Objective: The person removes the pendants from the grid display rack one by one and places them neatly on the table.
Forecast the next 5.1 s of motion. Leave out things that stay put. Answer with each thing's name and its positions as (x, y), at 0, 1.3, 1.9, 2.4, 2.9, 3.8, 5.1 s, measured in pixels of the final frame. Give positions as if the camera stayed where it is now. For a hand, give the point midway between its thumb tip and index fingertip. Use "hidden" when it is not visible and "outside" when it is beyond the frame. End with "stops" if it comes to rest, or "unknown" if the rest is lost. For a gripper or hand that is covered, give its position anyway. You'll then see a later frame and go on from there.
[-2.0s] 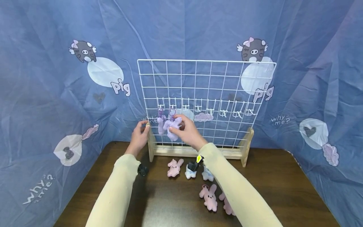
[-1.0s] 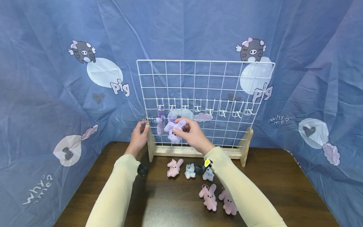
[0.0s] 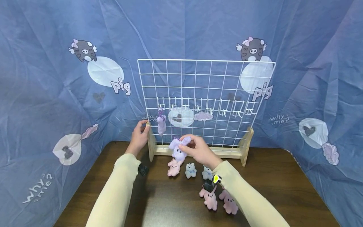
purple plush bunny pendant: (179, 150) (185, 177) (187, 188) (187, 192) (187, 194) (190, 193) (190, 193)
right hand: (178, 142) (184, 168) (185, 178) (186, 181) (187, 183) (189, 162) (166, 125)

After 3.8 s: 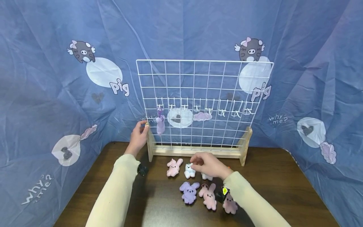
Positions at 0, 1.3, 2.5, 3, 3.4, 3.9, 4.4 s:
purple plush bunny pendant: (161, 124) (161, 124) (158, 124) (158, 131) (156, 131) (158, 144) (162, 159)
right hand: (188, 162) (165, 125) (158, 119) (158, 121) (158, 122) (160, 135) (163, 149)

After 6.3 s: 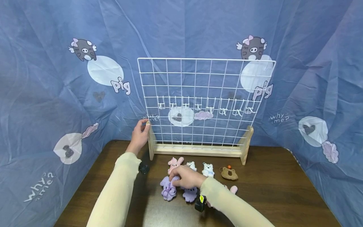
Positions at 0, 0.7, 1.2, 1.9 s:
right hand: (171, 179) (173, 174) (181, 167) (201, 174)

